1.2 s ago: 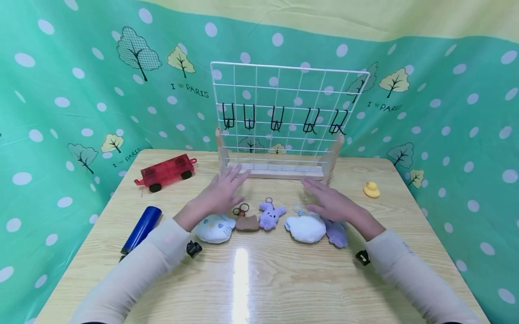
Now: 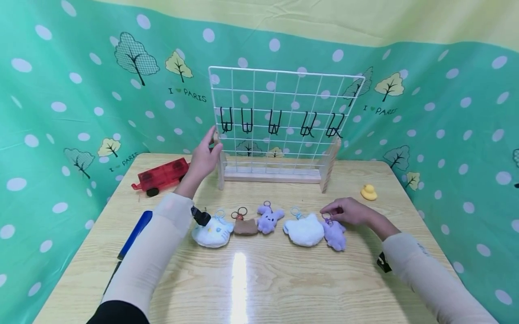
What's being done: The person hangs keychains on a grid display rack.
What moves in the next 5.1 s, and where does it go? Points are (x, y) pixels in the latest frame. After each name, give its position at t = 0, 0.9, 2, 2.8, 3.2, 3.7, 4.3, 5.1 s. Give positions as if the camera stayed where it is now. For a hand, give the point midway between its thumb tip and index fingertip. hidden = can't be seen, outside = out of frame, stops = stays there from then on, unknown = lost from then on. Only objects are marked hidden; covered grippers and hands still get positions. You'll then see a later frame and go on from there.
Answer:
purple plush bunny keychain: (334, 235) (334, 233) (332, 225) (327, 192) (331, 183) (336, 172) (331, 160) (328, 151)
right hand: (325, 217) (328, 216) (331, 204) (337, 181) (341, 167) (345, 153) (344, 141) (343, 148)

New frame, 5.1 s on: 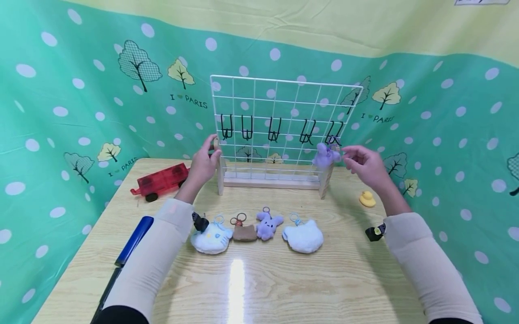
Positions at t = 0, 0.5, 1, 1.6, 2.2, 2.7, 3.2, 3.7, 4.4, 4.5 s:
right hand: (342, 154) (329, 173) (310, 188) (296, 208) (293, 217) (293, 218) (291, 217) (292, 219) (296, 219) (297, 219)

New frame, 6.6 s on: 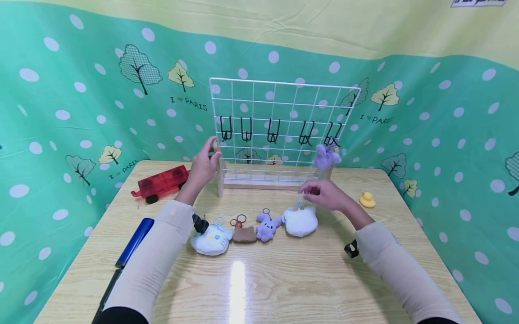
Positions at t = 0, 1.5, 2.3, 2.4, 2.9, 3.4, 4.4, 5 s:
white plush cat keychain: (300, 221) (302, 195) (299, 180) (301, 179) (301, 172) (300, 168) (299, 162) (299, 162)
right hand: (299, 197) (306, 175) (310, 164) (311, 161) (311, 151) (309, 147) (301, 166) (281, 186)

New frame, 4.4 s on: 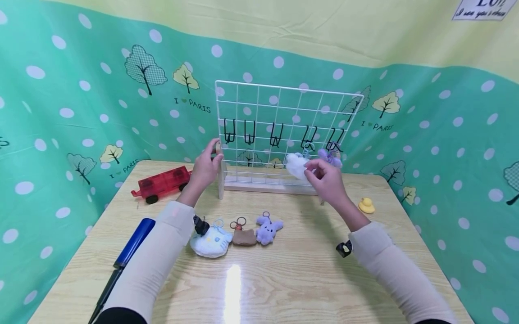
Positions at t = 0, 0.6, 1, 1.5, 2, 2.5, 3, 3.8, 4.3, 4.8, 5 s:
right hand: (303, 170) (283, 189) (270, 203) (265, 218) (264, 220) (263, 220) (265, 220) (266, 220) (268, 221) (273, 218) (276, 214)

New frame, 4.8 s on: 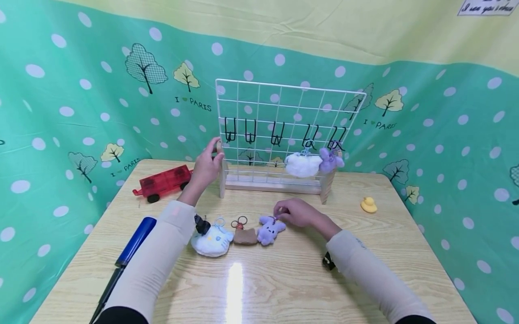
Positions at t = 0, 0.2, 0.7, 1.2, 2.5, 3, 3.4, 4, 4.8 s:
purple plush bunny keychain: (270, 230) (270, 229) (274, 225) (277, 218) (272, 197) (271, 187) (271, 180) (271, 174) (271, 171)
right hand: (274, 217) (277, 214) (280, 207) (282, 200) (276, 182) (274, 172) (275, 161) (276, 155) (277, 151)

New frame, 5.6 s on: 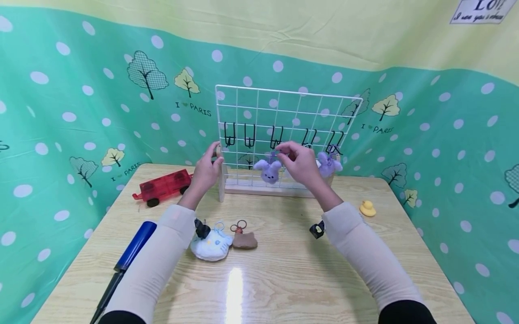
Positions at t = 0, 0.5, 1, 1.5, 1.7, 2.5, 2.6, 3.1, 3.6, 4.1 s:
right hand: (274, 152) (277, 151) (275, 151) (279, 166) (277, 172) (248, 212) (245, 217) (240, 230) (237, 231) (234, 232)

